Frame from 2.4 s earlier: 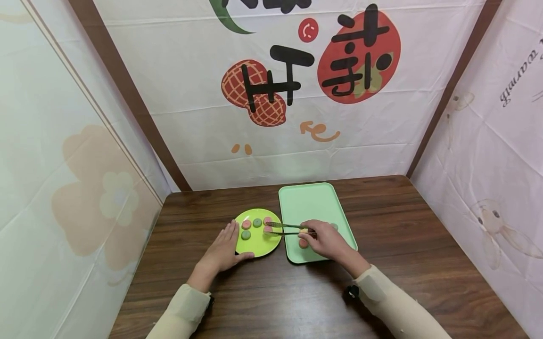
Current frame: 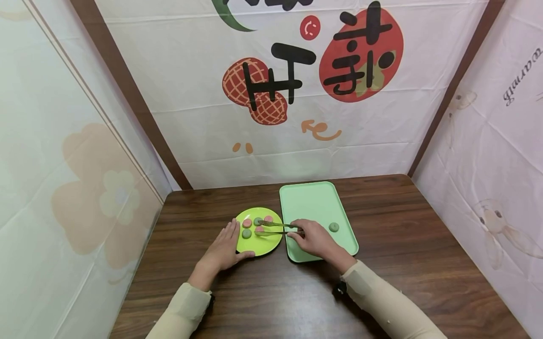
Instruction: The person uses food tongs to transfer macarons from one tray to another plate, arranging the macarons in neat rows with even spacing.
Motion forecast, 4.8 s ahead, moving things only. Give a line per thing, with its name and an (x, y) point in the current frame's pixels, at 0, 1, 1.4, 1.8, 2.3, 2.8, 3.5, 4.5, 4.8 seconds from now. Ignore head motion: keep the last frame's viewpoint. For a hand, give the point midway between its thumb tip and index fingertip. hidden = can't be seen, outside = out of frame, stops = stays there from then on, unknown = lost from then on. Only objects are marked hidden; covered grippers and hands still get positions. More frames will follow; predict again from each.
metal food tongs: (278, 229) (289, 227) (298, 226) (307, 227) (313, 227) (319, 229) (324, 231) stops
right hand: (278, 232) (289, 231) (297, 232) (305, 232) (312, 233) (317, 233) (322, 235) stops

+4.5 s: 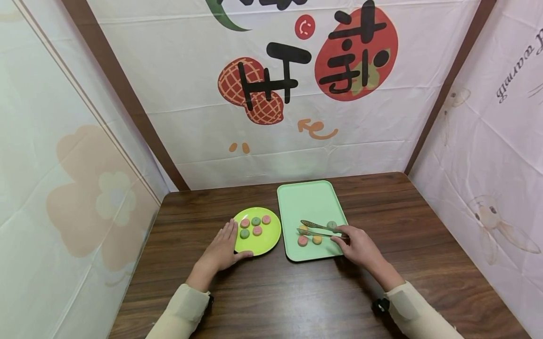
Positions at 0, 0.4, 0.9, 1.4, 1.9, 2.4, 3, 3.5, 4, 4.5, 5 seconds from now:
metal food tongs: (322, 231) (321, 231) (321, 230) (319, 229) (315, 228) (310, 227) (303, 226) (299, 226) (295, 227) (291, 227) (288, 227)
yellow macaron: (303, 230) (303, 229) (303, 227) (301, 226) (296, 225) (290, 224) (284, 223) (280, 223) (276, 225) (272, 226) (270, 227)
right hand: (321, 235) (321, 235) (320, 234) (319, 233) (314, 231) (308, 231) (302, 230) (298, 229) (294, 230) (290, 230) (287, 230)

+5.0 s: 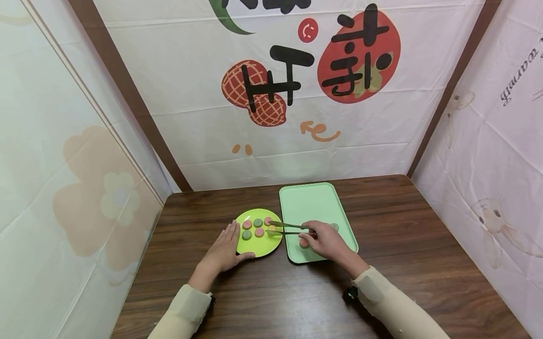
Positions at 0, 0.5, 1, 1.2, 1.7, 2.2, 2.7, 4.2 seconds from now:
metal food tongs: (290, 229) (289, 230) (289, 230) (290, 230) (289, 230) (290, 230) (297, 229) (312, 230)
right hand: (289, 231) (288, 232) (288, 232) (288, 232) (287, 232) (289, 232) (296, 232) (311, 234)

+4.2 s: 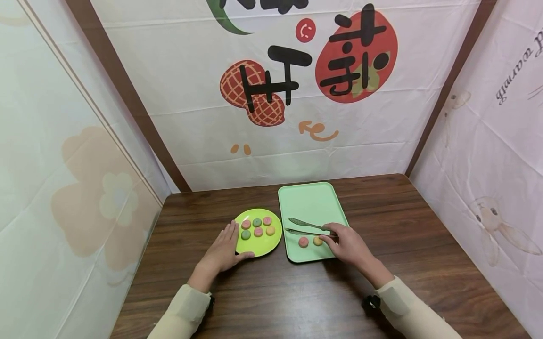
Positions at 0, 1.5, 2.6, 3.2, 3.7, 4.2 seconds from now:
metal food tongs: (311, 229) (318, 234) (322, 241) (322, 242) (322, 241) (319, 237)
right hand: (309, 234) (318, 237) (322, 245) (323, 246) (323, 245) (320, 241)

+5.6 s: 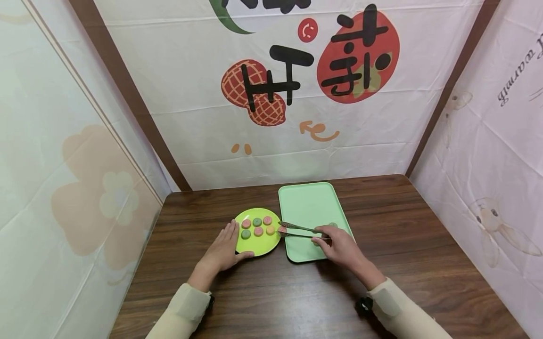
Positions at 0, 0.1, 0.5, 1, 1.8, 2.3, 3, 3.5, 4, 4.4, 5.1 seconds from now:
metal food tongs: (301, 232) (300, 232) (294, 233) (284, 236) (274, 239) (269, 240) (265, 241) (265, 242) (267, 240) (274, 236) (286, 233)
pink macaron: (283, 230) (280, 230) (274, 232) (264, 235) (253, 239) (249, 240) (247, 242) stops
right hand: (302, 236) (300, 236) (293, 237) (285, 239) (272, 243) (267, 242) (265, 244) (264, 244) (265, 243) (271, 239) (284, 236)

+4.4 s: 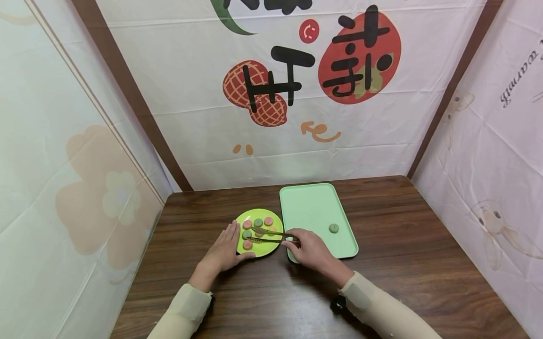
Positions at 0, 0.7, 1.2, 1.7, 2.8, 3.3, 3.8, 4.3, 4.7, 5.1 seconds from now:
metal food tongs: (275, 236) (287, 234) (296, 230) (305, 229) (320, 232) (325, 236) (332, 240) (335, 243) stops
right hand: (272, 240) (285, 237) (295, 235) (304, 234) (321, 235) (327, 241) (334, 244) (338, 246) stops

